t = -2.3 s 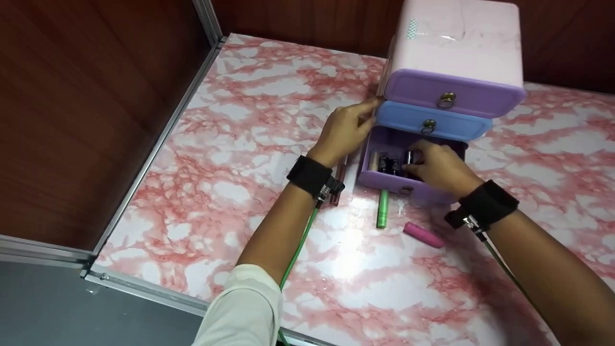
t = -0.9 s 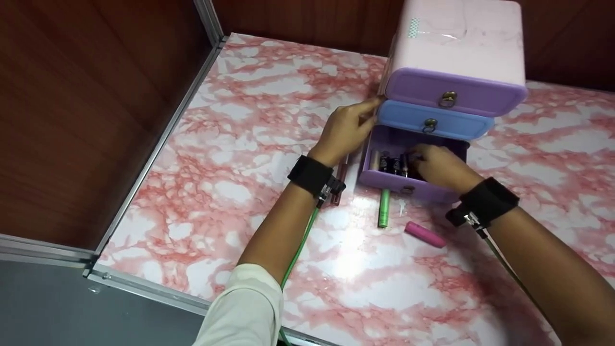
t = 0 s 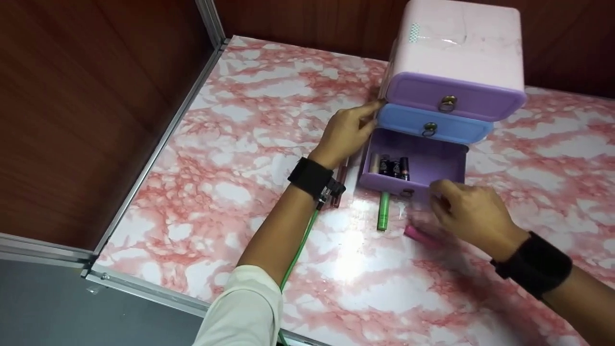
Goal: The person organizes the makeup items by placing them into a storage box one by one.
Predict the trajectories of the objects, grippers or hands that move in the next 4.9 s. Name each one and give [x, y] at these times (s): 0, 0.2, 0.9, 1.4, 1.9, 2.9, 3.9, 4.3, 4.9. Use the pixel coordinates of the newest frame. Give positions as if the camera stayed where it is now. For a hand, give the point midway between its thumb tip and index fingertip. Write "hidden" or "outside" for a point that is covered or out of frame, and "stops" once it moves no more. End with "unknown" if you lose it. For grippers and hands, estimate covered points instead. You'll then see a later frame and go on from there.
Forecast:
pink lip balm tube: [423, 236] [423, 236] [424, 238] [438, 220] [452, 183] [422, 167] [413, 171] [413, 171] [421, 174]
right hand: [439, 192] [442, 211] [437, 241] [448, 220] [460, 176] [428, 153] [416, 163] [417, 162] [429, 156]

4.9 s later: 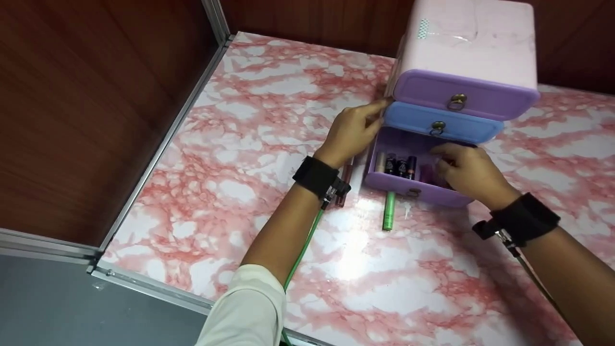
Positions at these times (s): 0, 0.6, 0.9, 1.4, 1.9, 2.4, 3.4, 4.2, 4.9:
green lip balm tube: [388, 211] [388, 211] [388, 210] [387, 212] [384, 225] [397, 217] [450, 161] [442, 169] [430, 171]
right hand: [436, 155] [403, 211] [398, 212] [394, 214] [384, 219] [398, 213] [454, 148] [443, 173] [433, 171]

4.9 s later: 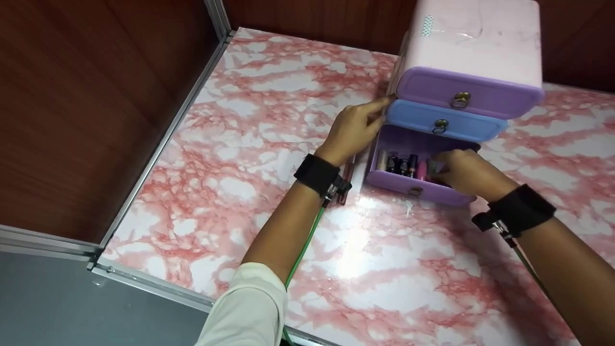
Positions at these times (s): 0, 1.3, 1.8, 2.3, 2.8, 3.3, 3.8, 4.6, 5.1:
slim red lip gloss with silver cap: [348, 178] [348, 178] [348, 178] [348, 178] [348, 178] [348, 178] [348, 179] [343, 166] [412, 159]
left hand: [395, 105] [394, 105] [393, 105] [394, 105] [394, 104] [396, 106] [365, 155] [360, 147] [434, 133]
right hand: [435, 170] [439, 171] [447, 157] [531, 129] [498, 134] [482, 134] stops

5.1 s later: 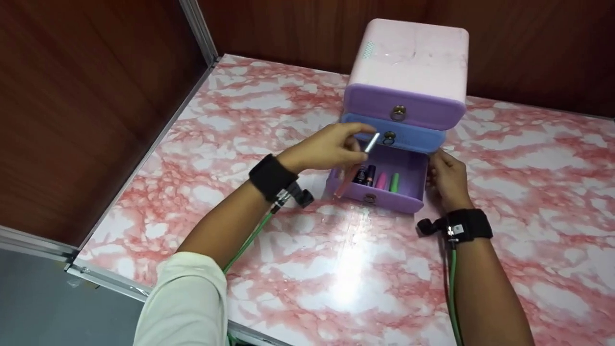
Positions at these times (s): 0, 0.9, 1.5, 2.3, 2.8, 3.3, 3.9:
slim red lip gloss with silver cap: [357, 165] [395, 175] [415, 180] hidden hidden hidden [401, 175]
left hand: [376, 142] [418, 169] [420, 170] [412, 178] [407, 182] [405, 179] [377, 160]

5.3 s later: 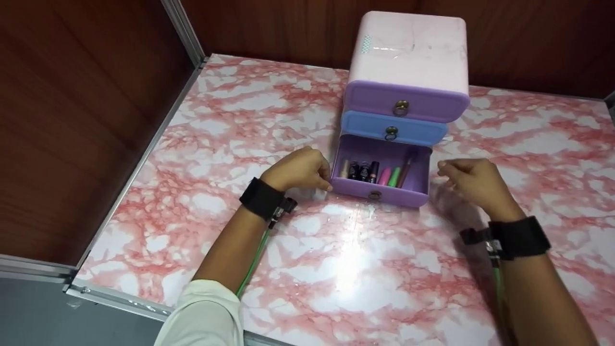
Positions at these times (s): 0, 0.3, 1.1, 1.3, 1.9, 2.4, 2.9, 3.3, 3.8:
purple drawer with ring pull: [380, 179] [380, 179] [380, 178] [381, 173] [384, 163] [385, 158] [387, 153] [386, 151] hidden
left hand: [334, 187] [333, 190] [337, 185] [338, 180] [342, 165] [344, 157] [344, 151] [339, 149] unknown
right hand: [443, 160] [440, 195] [430, 205] [431, 198] [430, 181] [431, 171] [431, 163] [429, 162] unknown

